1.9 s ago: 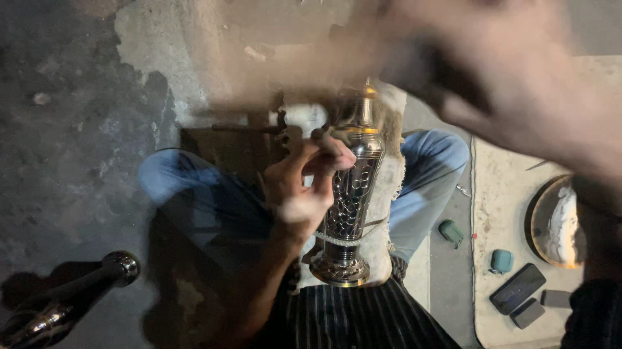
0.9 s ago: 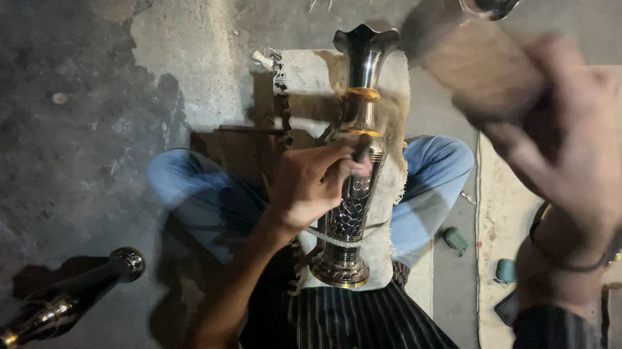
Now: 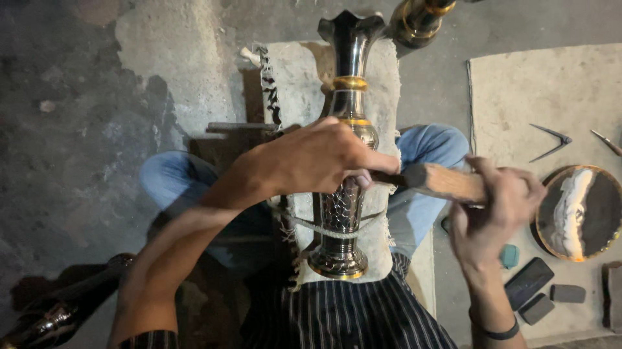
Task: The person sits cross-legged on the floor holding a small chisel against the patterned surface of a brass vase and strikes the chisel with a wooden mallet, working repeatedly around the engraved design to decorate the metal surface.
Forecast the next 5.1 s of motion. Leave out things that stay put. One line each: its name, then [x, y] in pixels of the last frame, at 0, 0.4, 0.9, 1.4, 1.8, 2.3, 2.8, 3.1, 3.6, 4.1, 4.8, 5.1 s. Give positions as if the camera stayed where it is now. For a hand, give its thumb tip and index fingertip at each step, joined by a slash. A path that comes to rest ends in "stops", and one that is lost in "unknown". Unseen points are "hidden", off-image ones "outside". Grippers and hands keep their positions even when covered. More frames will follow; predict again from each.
small metal chisel: [382, 177] [339, 135] [356, 139] [336, 139] [315, 148] [316, 161] [337, 152] [363, 150] [383, 167] [377, 173] [322, 150] [325, 147]
wooden mallet stick: [457, 184] [454, 147] [522, 66] [370, 84] [268, 61] [324, 119] [374, 81] [432, 102] [464, 157] [447, 176] [484, 61] [408, 40]
left hand: [365, 176]/[402, 174] [343, 148]/[347, 144] [348, 147]/[360, 139] [335, 141]/[345, 146] [330, 156]/[328, 156] [336, 165]/[331, 160] [340, 158]/[344, 159] [352, 157]/[367, 145] [360, 163]/[396, 153] [358, 173]/[385, 172] [333, 157]/[332, 160] [336, 157]/[335, 153]
right hand: [461, 186]/[482, 162] [422, 164]/[440, 148] [465, 103]/[484, 71] [401, 88]/[369, 43] [392, 66]/[321, 38] [393, 84]/[312, 59] [430, 98]/[402, 37] [462, 128]/[440, 72] [468, 158]/[497, 115] [450, 184]/[464, 158] [422, 92]/[449, 73] [423, 92]/[409, 53]

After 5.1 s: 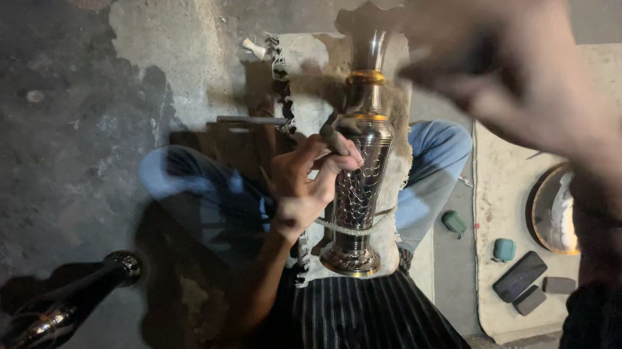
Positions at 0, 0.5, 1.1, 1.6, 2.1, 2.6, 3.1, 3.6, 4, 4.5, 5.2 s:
small metal chisel: [336, 142] [321, 152] [319, 159] [311, 162] [317, 162] [347, 154] [367, 147] [385, 152] [397, 177] [409, 181] [413, 201]
wooden mallet stick: [428, 34] [282, 107] [374, 115] [270, 97] [320, 136] [359, 88] [498, 60] [452, 144] [546, 170] [443, 191] [476, 213]
left hand: [346, 152]/[346, 149] [342, 161]/[335, 157] [343, 172]/[327, 163] [338, 166]/[324, 166] [339, 166]/[334, 163] [357, 162]/[357, 155] [361, 154]/[370, 144] [373, 166]/[399, 142] [379, 174]/[400, 169] [373, 178]/[425, 169] [382, 194]/[433, 193]
right hand: [440, 88]/[428, 47] [377, 65]/[286, 42] [432, 133]/[404, 64] [410, 86]/[350, 46] [416, 78]/[312, 74] [438, 99]/[381, 39] [500, 122]/[453, 71] [478, 170]/[491, 118] [470, 180]/[522, 147] [412, 184]/[428, 170] [445, 190]/[470, 190]

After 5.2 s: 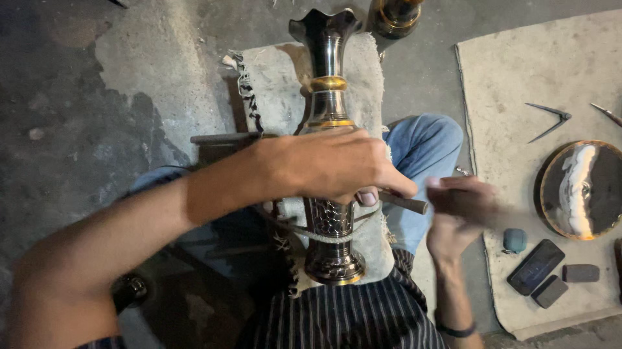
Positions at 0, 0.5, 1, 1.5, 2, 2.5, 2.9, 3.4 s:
small metal chisel: [400, 201] [393, 176] [334, 154] [327, 155] [341, 154] [353, 147] [370, 149] [393, 175]
wooden mallet stick: [471, 207] [455, 172] [434, 158] [426, 69] [370, 116] [442, 76] [509, 65] [532, 155]
left hand: [369, 196]/[419, 191] [364, 167]/[405, 159] [338, 168]/[343, 146] [335, 162]/[332, 158] [342, 160]/[344, 156] [348, 162]/[349, 144] [354, 162]/[370, 140] [359, 177]/[405, 164]
right hand: [438, 185]/[462, 183] [457, 169]/[473, 153] [400, 163]/[409, 160] [459, 99]/[468, 51] [423, 115]/[400, 66] [469, 125]/[434, 80] [450, 138]/[452, 102] [436, 168]/[457, 147]

